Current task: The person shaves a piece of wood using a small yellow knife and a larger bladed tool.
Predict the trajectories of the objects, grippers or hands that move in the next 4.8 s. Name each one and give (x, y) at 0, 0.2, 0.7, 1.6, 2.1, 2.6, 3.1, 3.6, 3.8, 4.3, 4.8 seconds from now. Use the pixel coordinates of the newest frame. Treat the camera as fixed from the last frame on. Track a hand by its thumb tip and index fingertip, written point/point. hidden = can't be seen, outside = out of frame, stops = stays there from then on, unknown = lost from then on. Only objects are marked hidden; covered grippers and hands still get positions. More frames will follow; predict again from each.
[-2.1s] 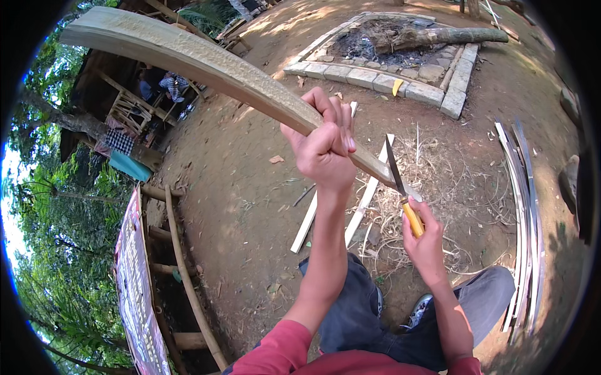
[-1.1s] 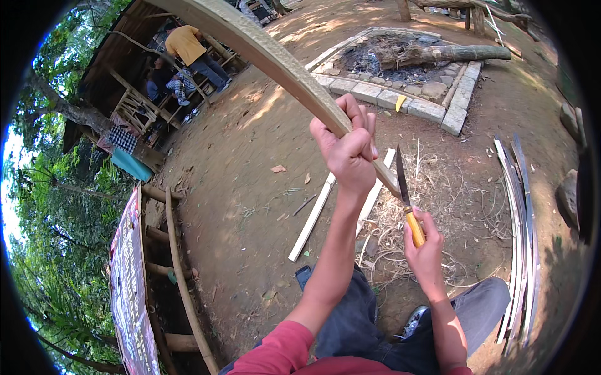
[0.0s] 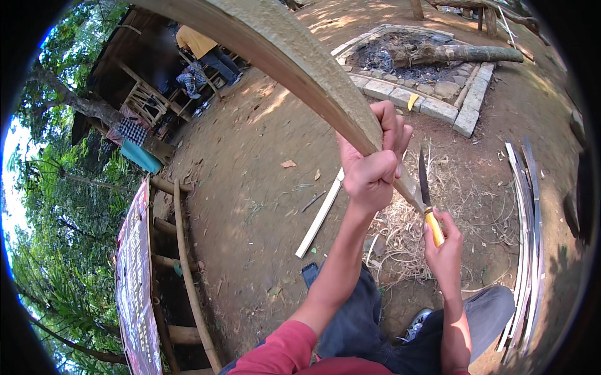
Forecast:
long bamboo slat: (333, 98) (334, 98) (342, 100) (346, 96) (348, 94) (311, 108) (361, 144) (338, 100) (331, 99) (357, 98) (373, 96)
left hand: (389, 158)/(380, 150) (391, 161)/(382, 154) (388, 158)/(384, 151) (393, 163)/(387, 153) (394, 159)/(387, 151) (371, 160)/(366, 149) (365, 167)/(362, 145) (397, 166)/(394, 152) (395, 166)/(384, 156) (409, 170)/(401, 160) (410, 159)/(404, 154)

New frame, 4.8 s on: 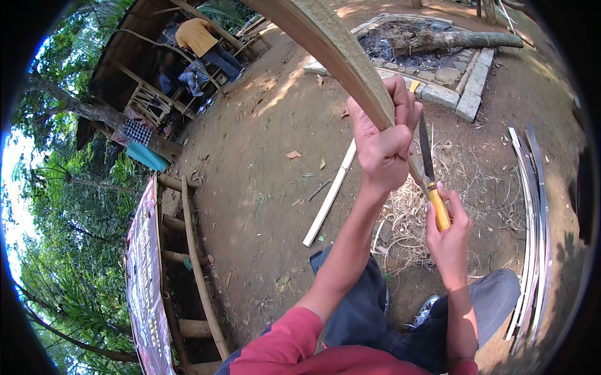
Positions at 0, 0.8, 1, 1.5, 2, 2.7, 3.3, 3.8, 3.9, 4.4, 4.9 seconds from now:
long bamboo slat: (357, 75) (363, 73) (328, 72) (325, 77) (322, 83) (333, 110) (384, 137) (383, 147) (390, 150) (388, 155) (383, 154)
yellow-handled knife: (430, 180) (431, 184) (426, 182) (426, 187) (428, 189) (444, 185) (431, 194) (412, 183) (417, 183) (416, 187) (412, 191)
left hand: (397, 133)/(392, 128) (403, 135)/(395, 129) (389, 132)/(382, 124) (386, 135)/(381, 124) (385, 142)/(379, 128) (358, 138)/(352, 120) (377, 147)/(369, 129) (367, 146)/(356, 126) (371, 146)/(357, 127) (368, 151)/(355, 133) (358, 150)/(347, 130)
right hand: (434, 208)/(437, 193) (435, 212)/(439, 196) (431, 210)/(436, 194) (432, 213)/(436, 199) (432, 215)/(436, 201) (445, 212)/(450, 197) (431, 218)/(437, 200) (416, 224)/(424, 201) (419, 223)/(426, 199) (419, 225)/(423, 201) (414, 218)/(418, 199)

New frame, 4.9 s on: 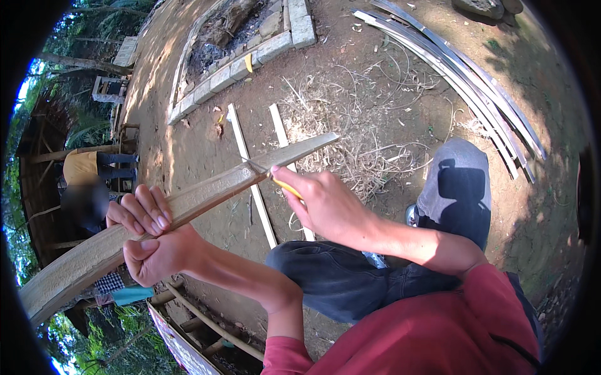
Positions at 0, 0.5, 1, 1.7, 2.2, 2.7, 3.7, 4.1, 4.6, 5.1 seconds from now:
long bamboo slat: (172, 211) (168, 209) (177, 209) (174, 209) (163, 210) (164, 202) (165, 202) (165, 201) (161, 203) (127, 225)
yellow-handled knife: (267, 174) (293, 158) (277, 167) (312, 149) (282, 155) (309, 148) (276, 151) (301, 150) (297, 143) (311, 149)
left hand: (144, 241)/(132, 231) (137, 235)/(129, 227) (144, 242)/(134, 231) (149, 241)/(139, 230) (136, 236)/(130, 228) (138, 230)/(130, 221) (134, 231)/(126, 221) (133, 229)/(125, 219) (132, 229)/(124, 221) (141, 229)/(134, 222)
right hand: (291, 193)/(280, 174) (311, 176)/(301, 161) (304, 184)/(296, 169) (325, 166)/(320, 156) (297, 171)/(286, 155) (318, 162)/(314, 151) (302, 166)/(289, 150) (306, 164)/(299, 150) (310, 158)/(303, 145) (319, 161)/(312, 150)

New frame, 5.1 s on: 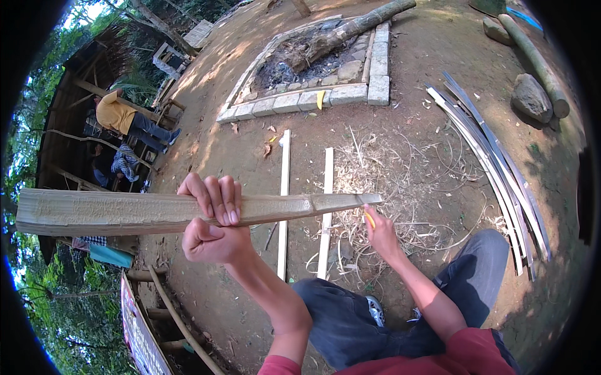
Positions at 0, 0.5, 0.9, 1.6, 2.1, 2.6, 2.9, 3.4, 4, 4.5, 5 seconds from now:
long bamboo slat: (193, 211) (176, 220) (206, 208) (242, 215) (188, 221) (184, 221) (184, 220) (236, 216) (237, 217) (239, 212) (247, 219)
yellow-handled knife: (362, 206) (353, 206) (346, 205) (353, 202) (370, 203) (364, 193) (341, 103) (354, 199) (367, 205) (367, 201) (361, 199)
left hand: (211, 223)/(203, 211) (202, 227)/(195, 217) (196, 217)/(191, 209) (201, 231)/(192, 217) (210, 227)/(203, 217) (207, 223)/(200, 218) (199, 222)/(192, 218) (202, 225)/(194, 219) (197, 231)/(189, 219) (199, 225)/(190, 216) (206, 230)/(197, 218)
right hand: (366, 219)/(363, 207) (361, 222)/(359, 207) (353, 218)/(350, 204) (359, 217)/(358, 202) (371, 214)/(371, 201) (370, 208)/(369, 195) (354, 136)/(351, 98) (363, 218)/(359, 199) (370, 220)/(368, 202) (372, 217)/(369, 200) (367, 218)/(365, 201)

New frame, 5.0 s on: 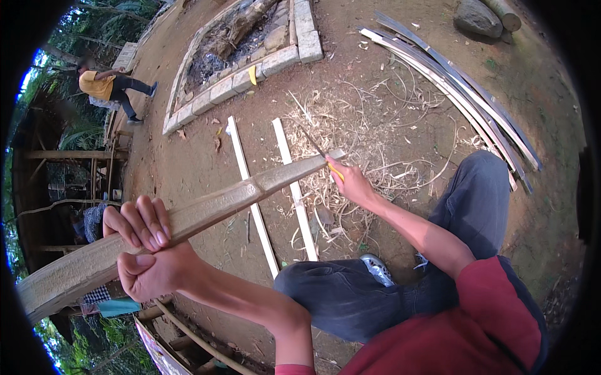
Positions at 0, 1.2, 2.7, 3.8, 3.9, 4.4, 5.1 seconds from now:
long bamboo slat: (178, 225) (186, 212) (220, 197) (218, 196) (219, 194) (212, 203) (217, 201)
yellow-handled knife: (323, 157) (334, 156) (319, 154) (320, 157) (342, 156) (313, 160) (320, 158)
left hand: (139, 254)/(130, 244) (131, 246)/(119, 237) (110, 253)/(102, 234) (116, 260)/(105, 241) (119, 257)/(108, 239) (110, 268)/(103, 248) (125, 257)/(111, 240)
right hand: (335, 175)/(327, 157) (347, 170)/(343, 156) (335, 167)/(324, 151) (337, 175)/(326, 155) (360, 175)/(345, 157) (329, 179)/(320, 158) (339, 174)/(330, 156)

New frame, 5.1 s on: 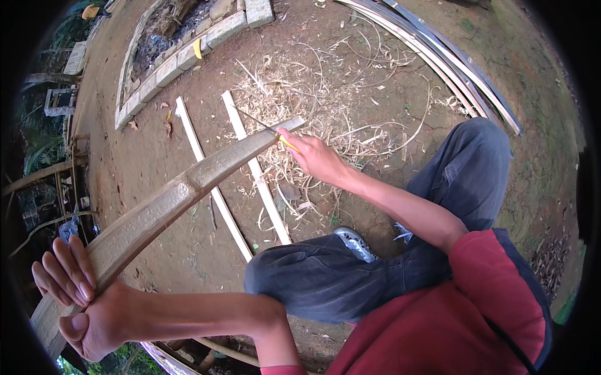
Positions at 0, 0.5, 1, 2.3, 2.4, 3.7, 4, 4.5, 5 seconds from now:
long bamboo slat: (150, 220) (143, 219) (136, 214) (135, 223) (136, 224) (137, 228) (141, 223) (143, 226) (158, 216)
yellow-handled knife: (274, 132) (307, 134) (306, 125) (308, 124) (308, 124) (306, 128) (285, 123) (298, 119) (310, 121)
left hand: (78, 320)/(63, 300) (79, 322)/(61, 298) (72, 309)/(58, 290) (80, 319)/(62, 296) (80, 319)/(62, 295) (75, 317)/(60, 297) (77, 319)/(62, 298) (83, 327)/(64, 306) (84, 334)/(63, 310)
right hand: (298, 147)/(286, 128) (316, 148)/(313, 132) (318, 140)/(311, 126) (318, 132)/(311, 121) (317, 130)/(312, 119) (320, 136)/(315, 132) (311, 136)/(305, 127) (311, 129)/(304, 122) (329, 134)/(316, 124)

